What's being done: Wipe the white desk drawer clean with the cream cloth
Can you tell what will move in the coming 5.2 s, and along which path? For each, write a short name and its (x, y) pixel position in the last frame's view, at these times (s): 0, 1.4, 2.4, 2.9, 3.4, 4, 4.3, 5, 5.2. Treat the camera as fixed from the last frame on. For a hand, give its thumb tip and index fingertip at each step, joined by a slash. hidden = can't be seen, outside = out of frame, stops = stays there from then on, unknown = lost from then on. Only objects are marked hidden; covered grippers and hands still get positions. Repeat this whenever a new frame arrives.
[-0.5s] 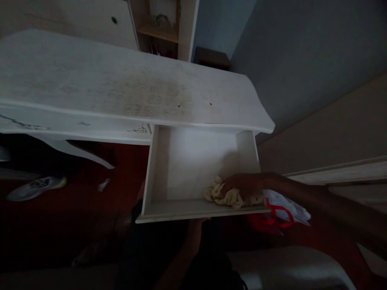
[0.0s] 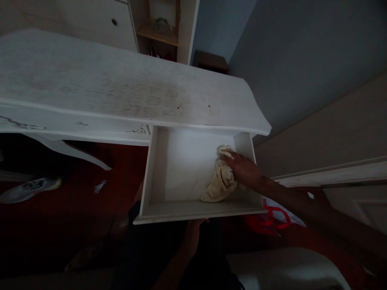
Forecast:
cream cloth: (221, 177) (163, 160) (197, 197) (230, 192) (216, 159) (214, 156) (213, 171) (212, 156) (210, 161)
white desk drawer: (200, 174) (204, 172) (205, 172) (201, 172) (196, 174) (193, 178) stops
left hand: (203, 215)/(204, 219) (205, 212)/(208, 210) (205, 214)/(205, 211) (204, 214)/(205, 216) (204, 213)/(205, 215) (199, 203)/(199, 198) (199, 203)/(200, 198) (207, 212)/(202, 211) (207, 211)/(203, 211)
right hand: (234, 170)/(222, 158) (165, 149)/(156, 137) (205, 196)/(192, 197) (237, 189)/(225, 185) (227, 153)/(223, 145) (225, 155)/(224, 141) (225, 173)/(225, 154) (220, 155)/(222, 143) (218, 161)/(216, 150)

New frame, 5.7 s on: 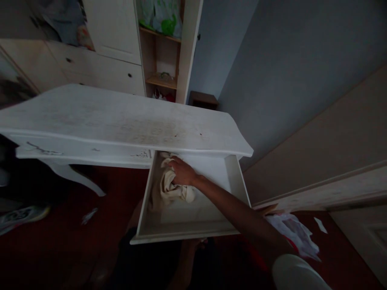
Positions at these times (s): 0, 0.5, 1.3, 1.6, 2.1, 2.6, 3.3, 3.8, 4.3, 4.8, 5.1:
cream cloth: (168, 185) (165, 186) (170, 213) (173, 219) (185, 213) (213, 209) (213, 202) (213, 201) (208, 178) (190, 169) (166, 170)
left hand: (197, 226)/(197, 221) (204, 232)/(205, 236) (201, 234)/(203, 235) (201, 236)/(202, 236) (202, 236)/(204, 239) (200, 238)/(203, 243) (201, 238)/(203, 240) (201, 237)/(202, 238) stops
right hand: (171, 181)/(166, 167) (162, 174)/(160, 165) (168, 209)/(161, 203) (167, 219)/(157, 221) (194, 217)/(183, 220) (227, 212)/(212, 209) (227, 203)/(211, 198) (231, 198)/(215, 191) (217, 176)/(212, 166) (205, 175)/(200, 163) (176, 175)/(174, 161)

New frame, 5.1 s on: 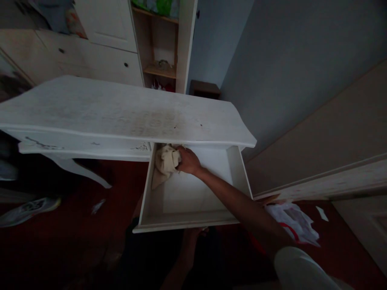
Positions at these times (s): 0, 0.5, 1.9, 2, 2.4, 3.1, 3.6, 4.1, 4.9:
cream cloth: (166, 163) (191, 164) (132, 224) (131, 207) (154, 156) (213, 82) (200, 120) (204, 121) (204, 121)
white desk drawer: (197, 186) (196, 186) (202, 182) (202, 182) (200, 185) (199, 184) (197, 184) (195, 184) (198, 174)
right hand: (177, 167)/(175, 153) (212, 166)/(202, 154) (144, 227)/(136, 202) (140, 209)/(134, 186) (161, 156)/(155, 143) (218, 77)/(217, 72) (205, 131)/(211, 108) unknown

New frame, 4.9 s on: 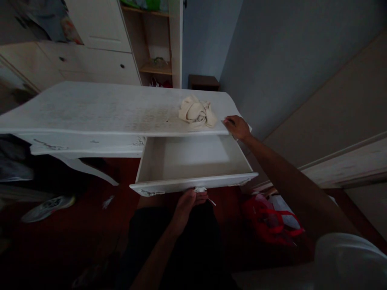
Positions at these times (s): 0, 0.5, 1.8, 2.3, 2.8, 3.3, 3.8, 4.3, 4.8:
white desk drawer: (193, 164) (190, 155) (190, 143) stops
left hand: (195, 191)/(203, 194) (193, 164)/(198, 170) (195, 148)/(197, 152) unknown
right hand: (224, 121)/(224, 121) (225, 122)/(223, 120) (226, 124)/(223, 121) (227, 124)/(223, 120) (226, 125)/(224, 120) (226, 125)/(224, 120) (226, 125)/(224, 120) (225, 125)/(223, 121) (224, 129)/(219, 125)

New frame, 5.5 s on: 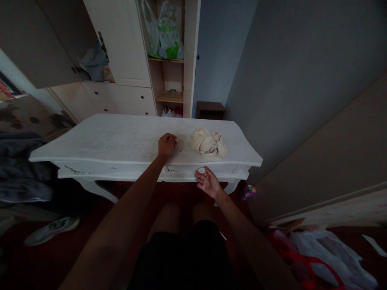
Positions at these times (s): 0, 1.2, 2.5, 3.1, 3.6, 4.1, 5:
cream cloth: (208, 143) (208, 143) (208, 143) (216, 146) (192, 177) (179, 177) (209, 178)
white desk drawer: (202, 171) (204, 185) (201, 208) (201, 209) (203, 206) (204, 207) (204, 210)
left hand: (174, 137)/(176, 139) (174, 137)/(177, 138) (189, 130)/(186, 130) (221, 149)/(216, 135) (191, 194)/(200, 178) (190, 183)/(182, 173) (221, 180)/(218, 173)
right hand: (204, 167)/(199, 172) (211, 195)/(202, 205) (208, 247)/(201, 259) (202, 246)/(201, 239) (202, 246)/(200, 243) (208, 246)/(201, 254) (209, 249)/(200, 258)

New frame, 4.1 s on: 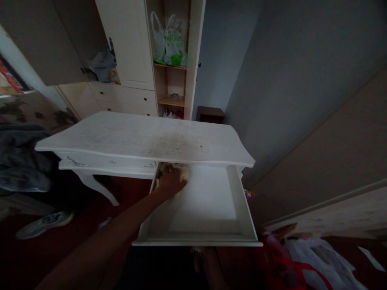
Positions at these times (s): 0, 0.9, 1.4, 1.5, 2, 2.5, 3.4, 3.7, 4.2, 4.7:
cream cloth: (175, 174) (203, 176) (216, 177) (216, 178) (222, 214) (180, 215) (173, 182) (173, 194) (174, 221) (246, 226)
left hand: (185, 180)/(178, 170) (214, 178)/(212, 172) (228, 183)/(227, 176) (228, 186)/(228, 180) (233, 233)/(232, 231) (181, 229)/(188, 229) (175, 180)/(180, 181) (169, 190)/(180, 184) (168, 228)/(181, 214) (252, 226)/(258, 223)
right hand: (198, 241)/(191, 249) (198, 244)/(190, 253) (200, 244)/(193, 264) (200, 244)/(194, 264) (202, 242)/(192, 257) (201, 243)/(192, 256) (201, 242)/(191, 253) (201, 241)/(191, 253) (202, 241)/(191, 254) (199, 238)/(192, 256)

